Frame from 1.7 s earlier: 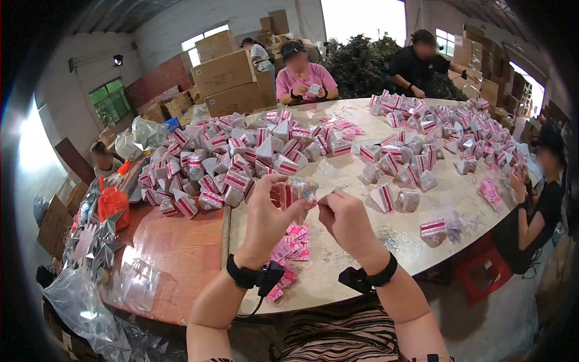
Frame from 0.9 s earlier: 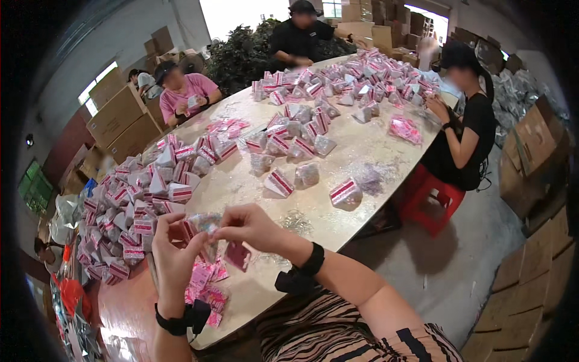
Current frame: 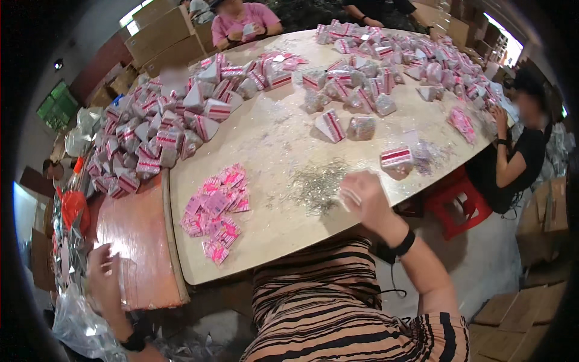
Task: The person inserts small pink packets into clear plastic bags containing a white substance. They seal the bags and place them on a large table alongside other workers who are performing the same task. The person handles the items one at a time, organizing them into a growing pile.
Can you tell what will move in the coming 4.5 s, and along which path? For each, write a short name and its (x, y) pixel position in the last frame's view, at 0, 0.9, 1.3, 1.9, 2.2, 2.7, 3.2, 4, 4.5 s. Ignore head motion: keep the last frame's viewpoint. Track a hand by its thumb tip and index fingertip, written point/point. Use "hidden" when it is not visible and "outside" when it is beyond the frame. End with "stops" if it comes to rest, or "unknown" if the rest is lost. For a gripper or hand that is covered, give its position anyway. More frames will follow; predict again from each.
pink card tag: (215, 251) (215, 251) (215, 251) (215, 251) (215, 251) (215, 251) (218, 252) (222, 251) (234, 247)
thin silver string: hidden hidden hidden hidden (279, 232) (248, 254) (240, 260) (226, 245) (232, 237)
left hand: (113, 257)/(106, 246) (225, 243)/(218, 236) (216, 248)/(209, 238) (230, 269)/(223, 260) (230, 266)/(226, 264) (228, 272)/(221, 266) (232, 271)/(226, 266) (221, 251)/(220, 248) (226, 246)/(224, 242)
right hand: (345, 196)/(344, 186) (285, 248)/(276, 219) (289, 254)/(276, 233) (308, 248)/(303, 246) (285, 230)/(283, 228) (259, 248)/(257, 248) (251, 256)/(247, 254) (238, 245)/(234, 241) (238, 232)/(239, 237)

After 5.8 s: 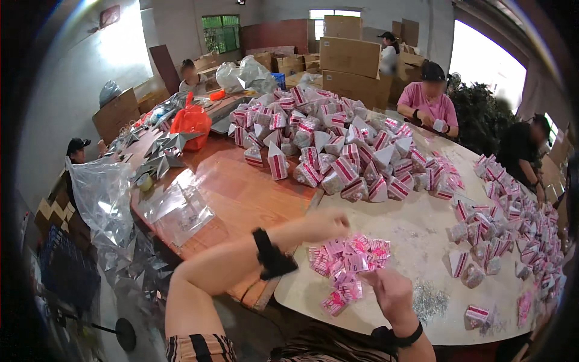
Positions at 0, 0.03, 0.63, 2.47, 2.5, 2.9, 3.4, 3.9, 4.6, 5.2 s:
pink card tag: (369, 274) (372, 274) (438, 287) (427, 310) (427, 312) (406, 314) (388, 292) hidden hidden hidden
bagged cake-slice ornament: hidden hidden hidden (361, 226) (361, 226) (360, 223) (372, 259) stops
left hand: (343, 234)/(341, 227) (337, 219)/(335, 210) (317, 129)/(304, 113) (369, 195)/(372, 179) (368, 201)/(373, 184) (362, 215)/(361, 204) (357, 255)/(359, 249) (353, 264)/(355, 257) (356, 271)/(362, 265) (362, 279)/(371, 273)
right hand: (376, 281)/(377, 278) (382, 280)/(383, 277) (451, 290)/(453, 285) (436, 320)/(440, 311) (436, 321)/(440, 312) (417, 318)/(421, 313) (398, 284)/(401, 282) (380, 284)/(384, 283) stops

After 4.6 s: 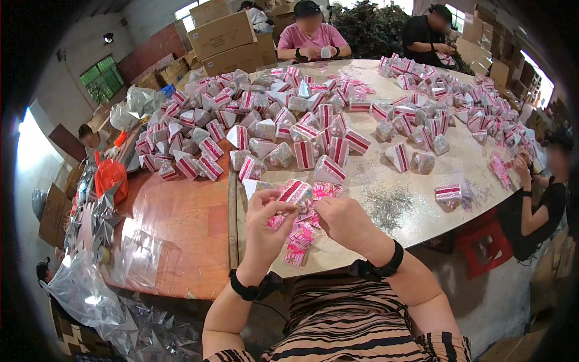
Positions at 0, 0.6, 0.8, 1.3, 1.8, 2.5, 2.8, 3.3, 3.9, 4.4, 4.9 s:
pink card tag: hidden hidden hidden hidden (340, 236) (469, 134) hidden hidden hidden hidden hidden
bagged cake-slice ornament: (295, 195) (297, 195) (298, 194) (305, 198) (307, 200) (456, 107) hidden hidden hidden hidden hidden
thin silver string: hidden hidden hidden hidden hidden hidden hidden hidden hidden (396, 199) (335, 232)
left hand: (291, 215)/(292, 207) (299, 219)/(302, 210) (297, 217)/(298, 207) (305, 221)/(307, 211) (299, 221)/(299, 213) (295, 230)/(294, 215) (295, 233)/(292, 221) (300, 246)/(298, 231) (303, 244)/(305, 233) (315, 242)/(315, 234) (322, 241)/(319, 229)
right hand: (319, 218)/(324, 214) (320, 215)/(325, 213) (321, 213)/(323, 212) (324, 215)/(329, 213) (330, 220)/(332, 223) (479, 127)/(475, 122) (459, 162)/(460, 159) (412, 215)/(413, 211) (382, 218)/(382, 217) (401, 203)/(402, 201) (349, 225)/(349, 218)

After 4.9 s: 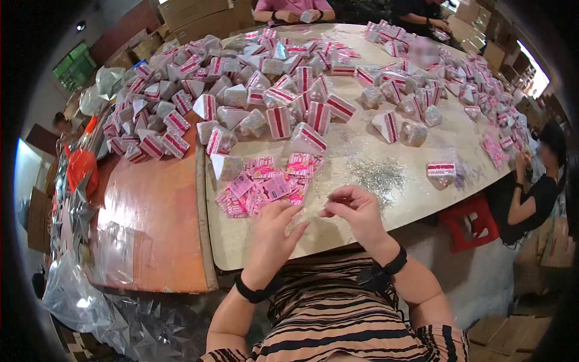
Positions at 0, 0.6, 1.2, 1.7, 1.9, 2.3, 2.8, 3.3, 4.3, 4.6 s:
pink card tag: hidden (284, 222) (273, 237) (278, 217) (273, 188) (277, 192) (273, 183) (269, 183) (293, 171) (288, 169)
thin silver string: (317, 213) (302, 212) (281, 225) (277, 205) hidden hidden hidden hidden hidden hidden
left hand: (302, 222)/(298, 209) (293, 221)/(289, 215) (273, 240)/(267, 230) (269, 212)/(266, 210) (265, 198)/(263, 200) (264, 187)/(262, 189) (270, 193)/(281, 178) (267, 190)/(263, 187) (237, 173)/(225, 151) (231, 169)/(223, 150)
right hand: (332, 204)/(333, 196) (316, 208)/(312, 205) (292, 224)/(292, 221) (286, 206)/(284, 204) (286, 190)/(280, 188) (283, 179)/(277, 179) (276, 191)/(280, 194) (280, 193)/(278, 186) (300, 165)/(299, 166) (293, 173)/(295, 174)

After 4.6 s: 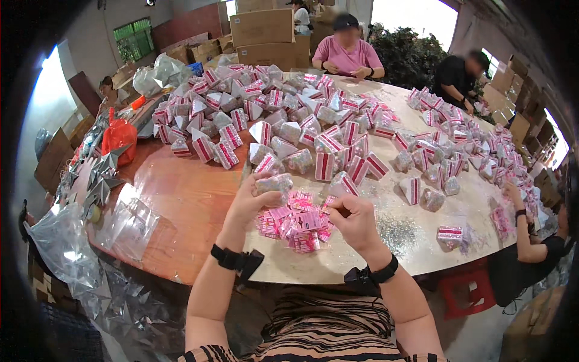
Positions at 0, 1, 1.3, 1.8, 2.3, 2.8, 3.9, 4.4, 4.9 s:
bagged cake-slice ornament: (273, 186) (289, 207) (290, 207) (291, 206) (297, 210) (297, 219) (414, 206) (469, 174) hidden
pink card tag: (327, 206) (303, 223) (304, 223) (304, 222) (318, 234) (310, 243) (418, 229) (464, 191) hidden
left hand: (276, 194)/(272, 175) (285, 209)/(286, 192) (286, 210)/(287, 192) (293, 213)/(285, 192) (293, 221)/(288, 197) (289, 226)/(288, 200) (300, 225)/(300, 220) (300, 234)/(299, 224) (296, 244)/(296, 222)
right hand: (330, 210)/(331, 212) (306, 220)/(311, 216) (309, 221)/(313, 217) (310, 221)/(315, 219) (313, 226)/(313, 222) (304, 233)/(310, 234) (423, 217)/(421, 219) (471, 193)/(468, 190) (433, 228)/(435, 223)

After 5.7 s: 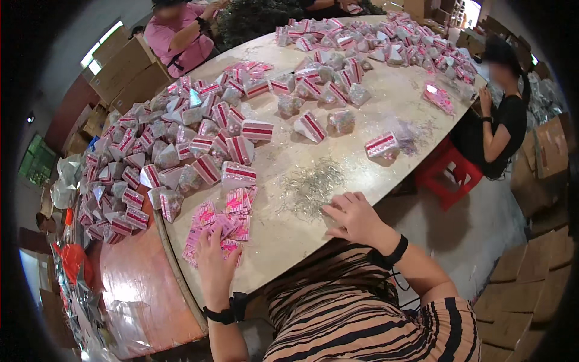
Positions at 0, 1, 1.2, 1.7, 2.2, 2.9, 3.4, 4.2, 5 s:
pink card tag: hidden hidden hidden (226, 228) (227, 228) (212, 220) (217, 221) (251, 208) (236, 230)
thin silver string: hidden hidden hidden hidden (316, 194) (317, 189) (321, 183) (263, 201) (237, 218)
left hand: (238, 252)/(219, 229) (239, 251)/(219, 230) (239, 254)/(220, 230) (230, 250)/(217, 231) (229, 242)/(219, 225) (219, 237)/(204, 218) (227, 228)/(220, 211) (247, 216)/(247, 199) (228, 228)/(225, 227)
right hand: (332, 229)/(329, 207) (329, 199)/(329, 197) (330, 198)/(330, 196) (325, 201)/(328, 201) (324, 195)/(324, 196) (323, 193)/(326, 194) (325, 186)/(327, 186) (272, 201)/(273, 199) (247, 219)/(249, 218)

